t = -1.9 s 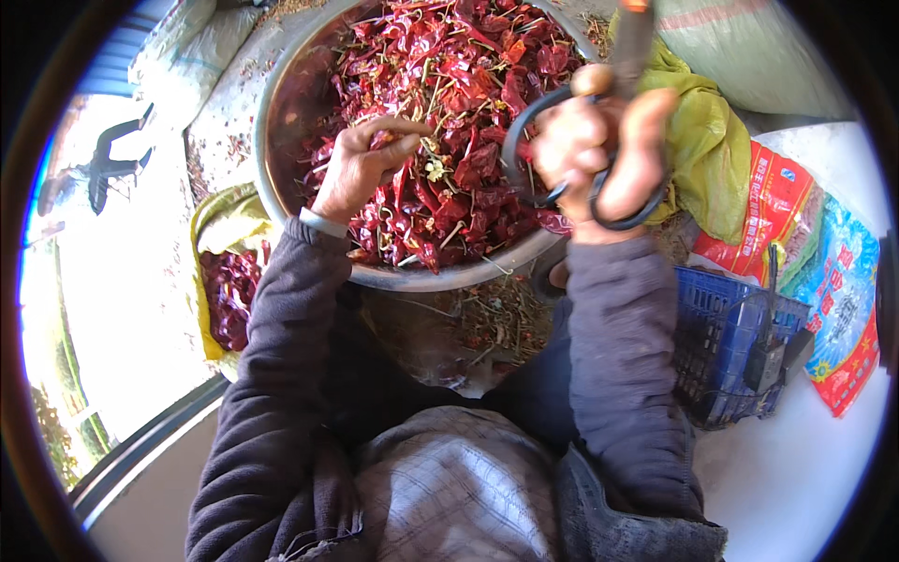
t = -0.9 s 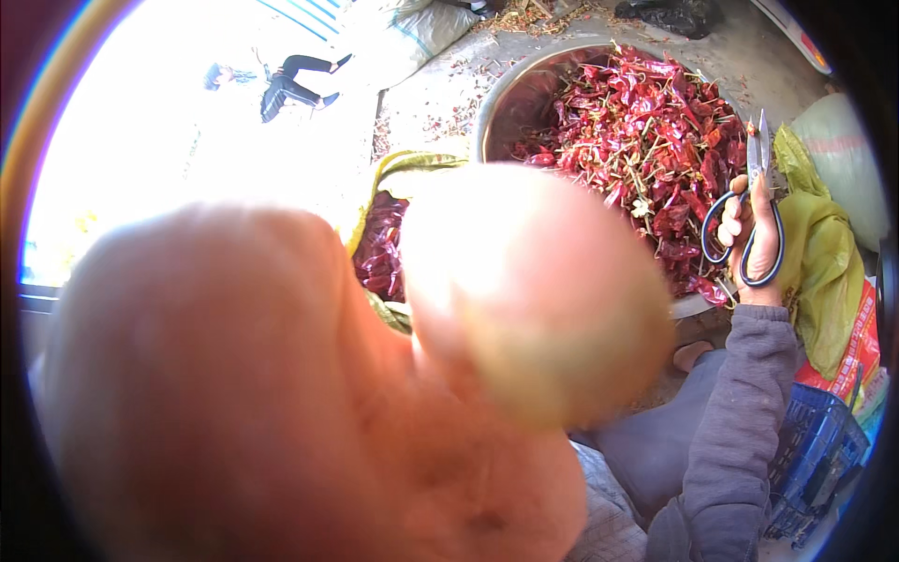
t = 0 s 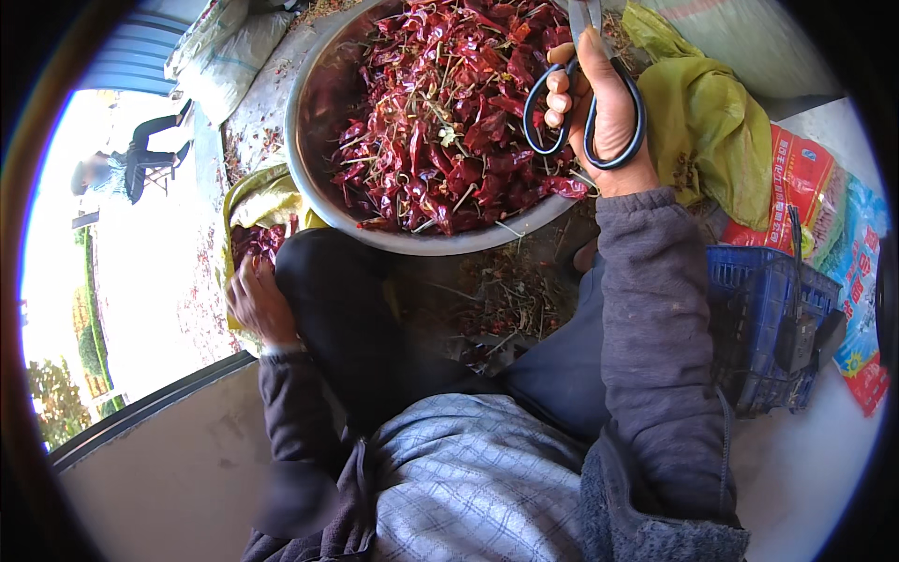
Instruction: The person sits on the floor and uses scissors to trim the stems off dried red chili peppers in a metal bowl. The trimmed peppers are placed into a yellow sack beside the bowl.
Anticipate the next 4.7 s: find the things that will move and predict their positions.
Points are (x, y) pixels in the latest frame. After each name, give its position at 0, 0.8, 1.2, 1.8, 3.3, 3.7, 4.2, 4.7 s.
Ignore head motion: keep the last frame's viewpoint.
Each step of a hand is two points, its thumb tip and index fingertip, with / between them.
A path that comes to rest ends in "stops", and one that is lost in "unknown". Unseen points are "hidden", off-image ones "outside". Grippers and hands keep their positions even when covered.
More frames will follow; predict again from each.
black-handled scissors: (586, 59) (642, 107) (621, 92) (562, 79) (453, 138) (459, 140) (449, 116) (434, 116)
dried red chili pepper: hidden hidden (368, 84) (365, 96) (406, 108) (410, 99) (402, 84) (389, 79)
left hand: (269, 261)/(257, 254) (383, 72)/(358, 54) (370, 86)/(370, 77) (380, 102)/(374, 86) (429, 116)/(429, 101) (430, 96)/(436, 82) (427, 85)/(441, 64) (418, 72)/(431, 59)
right hand: (594, 38)/(556, 55) (692, 104)/(621, 87) (663, 85)/(596, 76) (573, 44)/(535, 73) (429, 152)/(474, 142) (428, 145)/(459, 146) (443, 117)/(432, 147) (455, 105)/(416, 141)

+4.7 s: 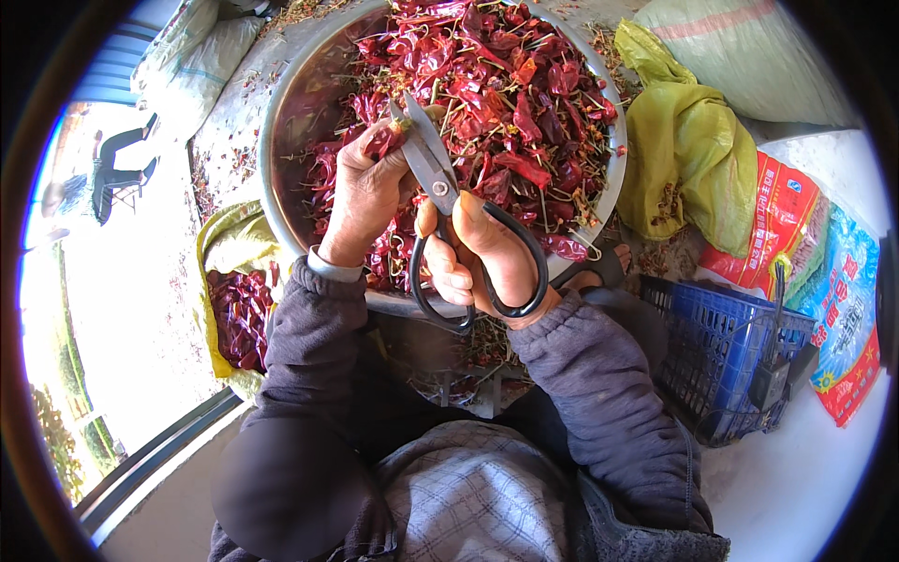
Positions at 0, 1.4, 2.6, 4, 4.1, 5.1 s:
black-handled scissors: (448, 205) (637, 144) (513, 144) (471, 175) (471, 176) (460, 197)
dried red chili pepper: hidden (362, 99) (409, 150) (366, 134) stops
left hand: (421, 135)/(435, 113) (371, 112)/(370, 102) (428, 171)/(429, 124) (397, 132)/(401, 106) (395, 132)/(400, 106) (388, 132)/(390, 112)
right hand: (475, 199)/(424, 228) (685, 142)/(605, 119) (468, 148)/(483, 164) (442, 193)/(490, 189) (443, 196)/(489, 188) (439, 222)/(482, 196)

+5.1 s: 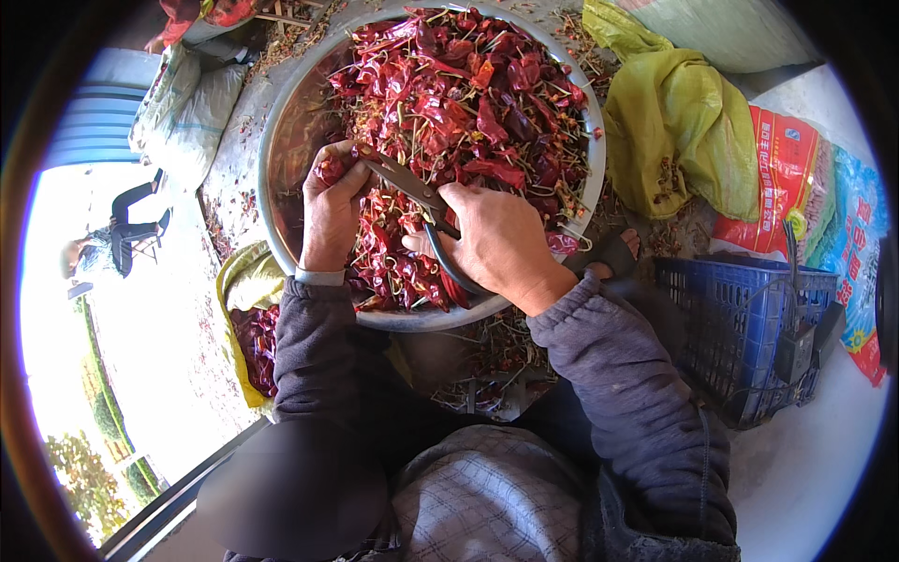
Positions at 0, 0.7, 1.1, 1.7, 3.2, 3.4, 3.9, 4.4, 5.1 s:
black-handled scissors: (433, 212) (436, 210) (438, 213) (437, 213) (445, 219) (446, 217) (441, 224) (448, 201) (475, 183)
dried red chili pepper: (339, 166) (343, 167) (346, 170) (351, 171) (356, 173) (356, 175) (358, 175) (352, 162) hidden
left hand: (361, 163)/(359, 144) (362, 162)/(358, 147) (368, 167)/(366, 152) (375, 167)/(378, 158) (380, 172)/(386, 163) (383, 173)/(386, 162) (385, 174)/(385, 160) (369, 157)/(370, 151) (334, 187)/(330, 178)
right hand: (416, 240)/(456, 207) (420, 237)/(458, 205) (436, 233)/(458, 204) (441, 232)/(460, 203) (431, 238)/(463, 214) (448, 237)/(466, 214) (416, 250)/(461, 227) (419, 223)/(465, 218) (443, 181)/(472, 214)

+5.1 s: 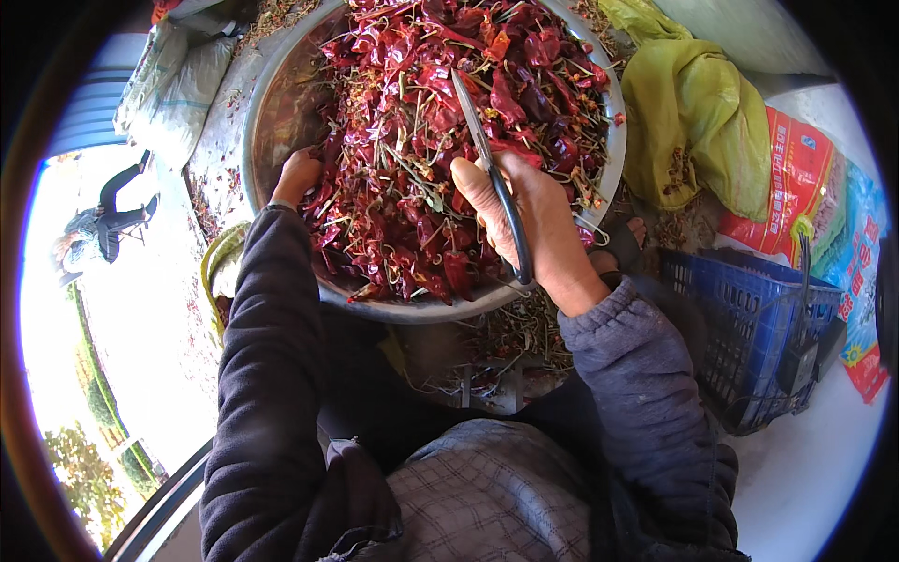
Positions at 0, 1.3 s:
black-handled scissors: (490, 169) (448, 150)
left hand: (325, 163)/(321, 153) (410, 157)/(411, 153)
right hand: (455, 166)/(484, 203) (413, 192)/(449, 160)

